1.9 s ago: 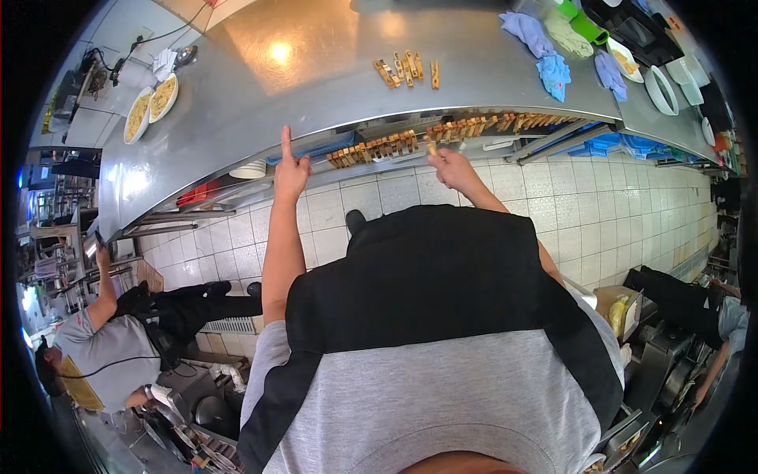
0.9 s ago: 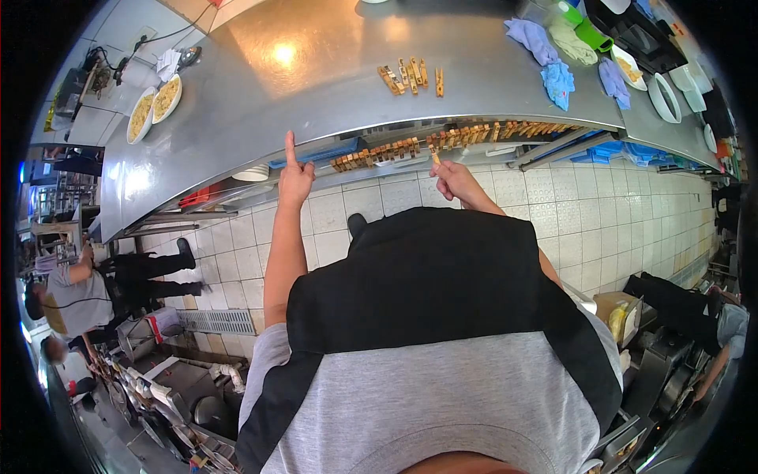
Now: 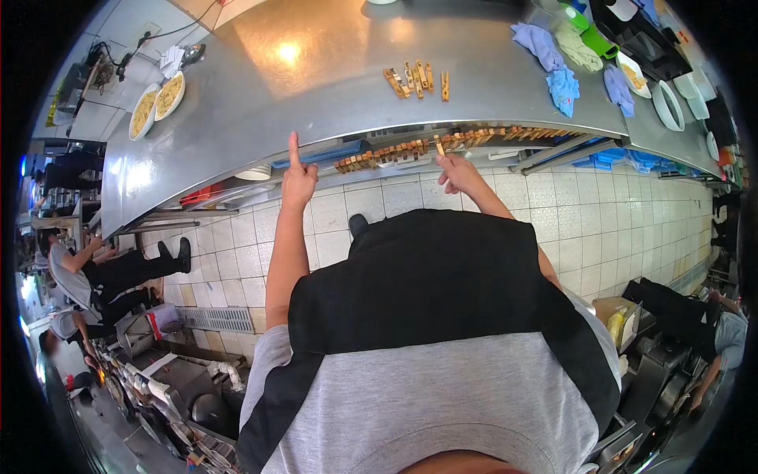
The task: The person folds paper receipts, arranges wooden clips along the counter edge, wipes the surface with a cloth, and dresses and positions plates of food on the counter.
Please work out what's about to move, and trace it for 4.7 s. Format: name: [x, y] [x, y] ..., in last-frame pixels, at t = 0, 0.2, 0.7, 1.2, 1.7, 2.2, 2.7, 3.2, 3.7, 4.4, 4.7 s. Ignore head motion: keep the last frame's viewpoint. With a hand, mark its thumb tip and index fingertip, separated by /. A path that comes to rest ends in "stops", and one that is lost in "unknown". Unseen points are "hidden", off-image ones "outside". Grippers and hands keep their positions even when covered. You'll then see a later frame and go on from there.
wooden clip: [445, 85] [445, 85] [447, 89] [476, 101] [419, 168] [389, 170] [388, 159] [390, 162] hidden hidden hidden
wooden clip: [392, 83] [392, 83] [392, 83] [392, 83] [392, 83] [392, 83] [392, 83] [388, 94] [382, 103] [566, 148] [545, 141]
right hand: [438, 155]/[439, 168] [457, 123]/[457, 121] [465, 89]/[462, 82] [490, 111]/[493, 105] [426, 180]/[424, 175] [396, 181]/[396, 179] [393, 173]/[400, 174] [409, 119]/[399, 103] [385, 108]/[389, 101] [562, 159]/[561, 158] [547, 150]/[547, 149]

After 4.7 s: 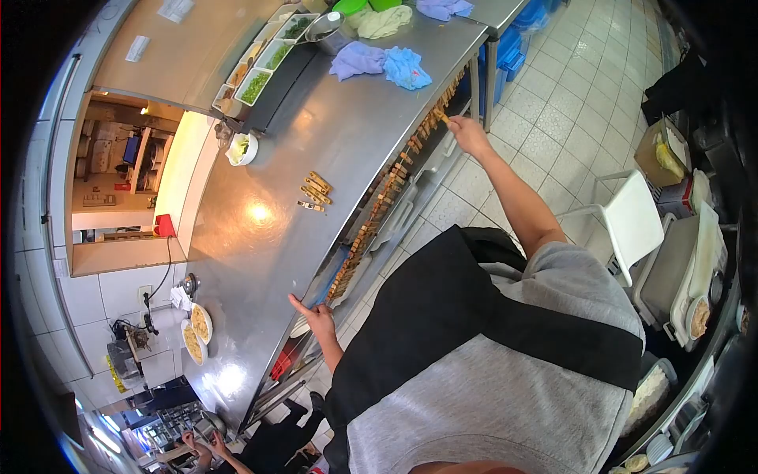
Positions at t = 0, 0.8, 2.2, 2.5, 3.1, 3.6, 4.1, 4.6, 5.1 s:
wooden clip: [321, 181] [321, 181] [337, 183] [403, 156] [386, 119] [378, 132] [433, 126] hidden hidden
right hand: [448, 124]/[450, 121] [444, 130]/[445, 131] [348, 172]/[344, 167] [418, 159]/[416, 151] [390, 108]/[385, 101] [388, 134]/[394, 125] [440, 130]/[444, 135] [411, 129]/[412, 123] [319, 180]/[309, 177]

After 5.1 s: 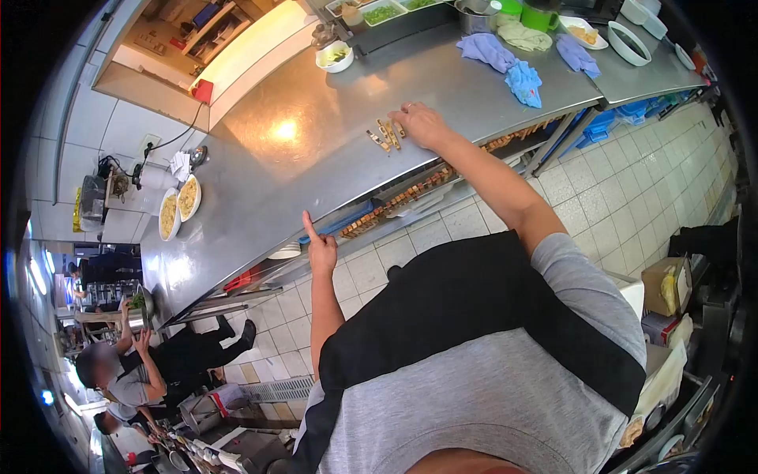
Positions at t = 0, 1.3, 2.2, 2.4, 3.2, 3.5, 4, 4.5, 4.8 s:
wooden clip: [398, 127] [536, 142] hidden hidden hidden hidden hidden hidden hidden
wooden clip: [393, 137] [393, 137] [393, 137] [391, 133] [439, 125] [461, 122] [546, 140] [547, 137] [544, 132]
right hand: [404, 123]/[395, 115] [535, 149]/[537, 153] [455, 132]/[454, 125] [397, 139]/[398, 131] [412, 122]/[414, 118] [462, 121]/[465, 114] [541, 148]/[537, 150] [544, 146]/[538, 148] [540, 138]/[534, 140]

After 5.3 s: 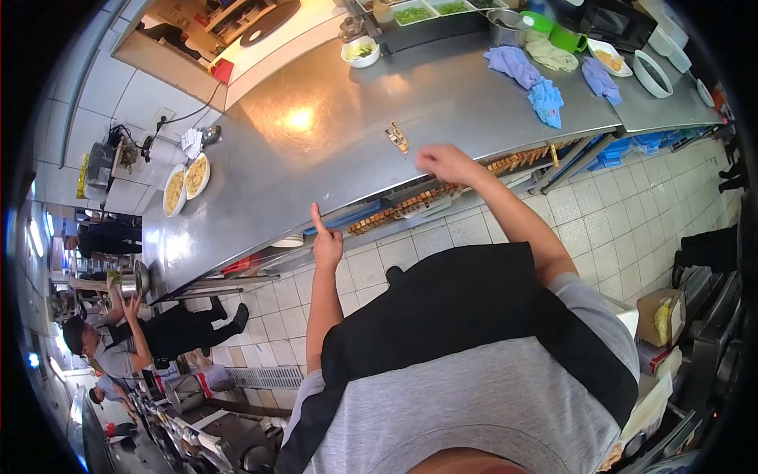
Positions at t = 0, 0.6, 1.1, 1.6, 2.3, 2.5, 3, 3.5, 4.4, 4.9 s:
wooden clip: [399, 134] [439, 137] [380, 245] [350, 235] hidden hidden hidden hidden hidden hidden
wooden clip: [397, 141] [397, 141] [397, 141] [397, 141] [391, 142] [408, 146] [465, 201] [406, 212] hidden hidden
right hand: [418, 163]/[423, 166] [450, 139]/[455, 137] [392, 249]/[387, 245] [347, 245]/[353, 250] [395, 152]/[404, 147] [417, 150]/[423, 144] [469, 214]/[469, 209] [409, 225]/[414, 226] [404, 227]/[408, 220] [544, 103]/[548, 91]

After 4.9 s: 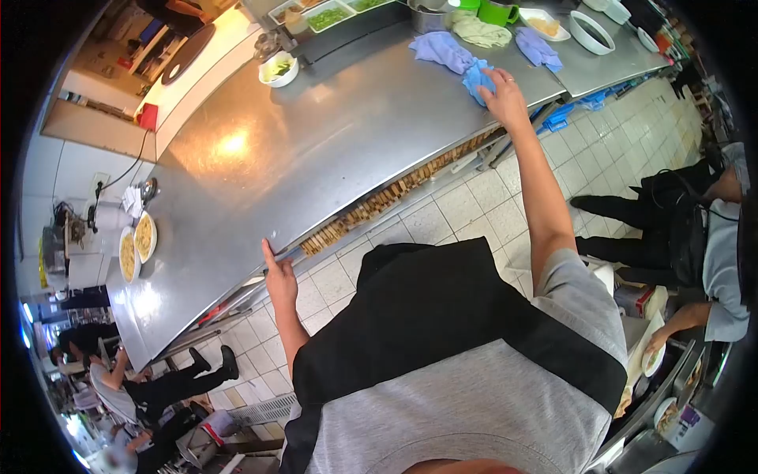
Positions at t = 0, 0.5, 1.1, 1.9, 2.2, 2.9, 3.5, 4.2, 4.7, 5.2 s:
light blue cloth: [478, 81] [367, 150] [526, 111] [381, 31] [438, 47] [516, 69] [585, 124] [578, 91] [538, 31] [458, 57]
lavender cloth: [443, 50] [443, 50] [443, 50] [371, 53] [422, 70] [517, 73] [584, 99] [545, 20] outside [446, 64]
left hand: [283, 265]/[264, 240] [269, 188]/[268, 172] [256, 178]/[256, 164] [336, 117]/[334, 104] [383, 101]/[381, 89] [481, 65]/[478, 49] [579, 82]/[583, 82] outside outside [437, 81]/[427, 66]
right hand: [481, 87]/[484, 74] [367, 167]/[356, 155] [519, 95]/[523, 86] [382, 34]/[375, 31] [448, 52]/[439, 46] [536, 70]/[527, 52] [597, 105]/[597, 110] [605, 84]/[598, 81] [556, 21]/[553, 10] [472, 85]/[461, 63]

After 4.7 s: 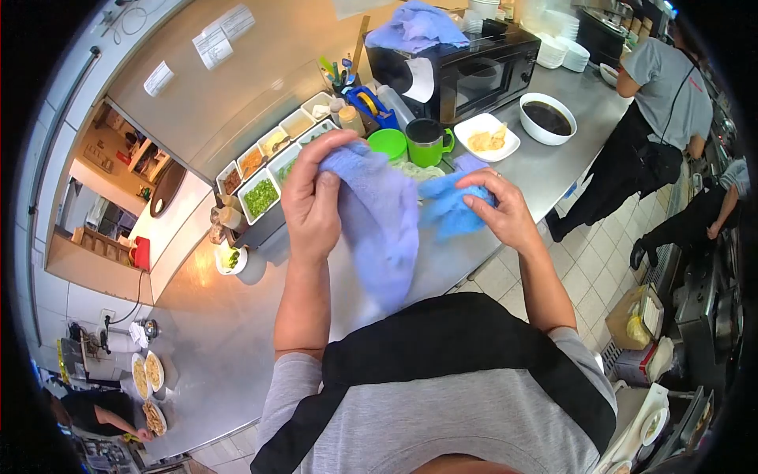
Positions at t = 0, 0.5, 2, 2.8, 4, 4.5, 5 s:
light blue cloth: [454, 204] [387, 229] [412, 232] stops
lavender cloth: [379, 219] [371, 247] [385, 248] stops
lavender cloth with red mark: hidden hidden [392, 328] [366, 330] [395, 386] [456, 356] [459, 353]
folded lavender cloth: hidden hidden hidden [307, 318] [427, 412] hidden hidden
left hand: [337, 171]/[353, 137] [354, 288]/[346, 267] [382, 330]/[381, 309] [329, 349]/[317, 331] [403, 362]/[404, 354] [452, 338]/[456, 331] [458, 354]/[458, 345]
right hand: [465, 202]/[461, 184] [397, 273]/[381, 253] [419, 327]/[413, 305] [384, 320]/[385, 306] [416, 424]/[413, 422] [459, 339]/[462, 334] [438, 287]/[440, 283]

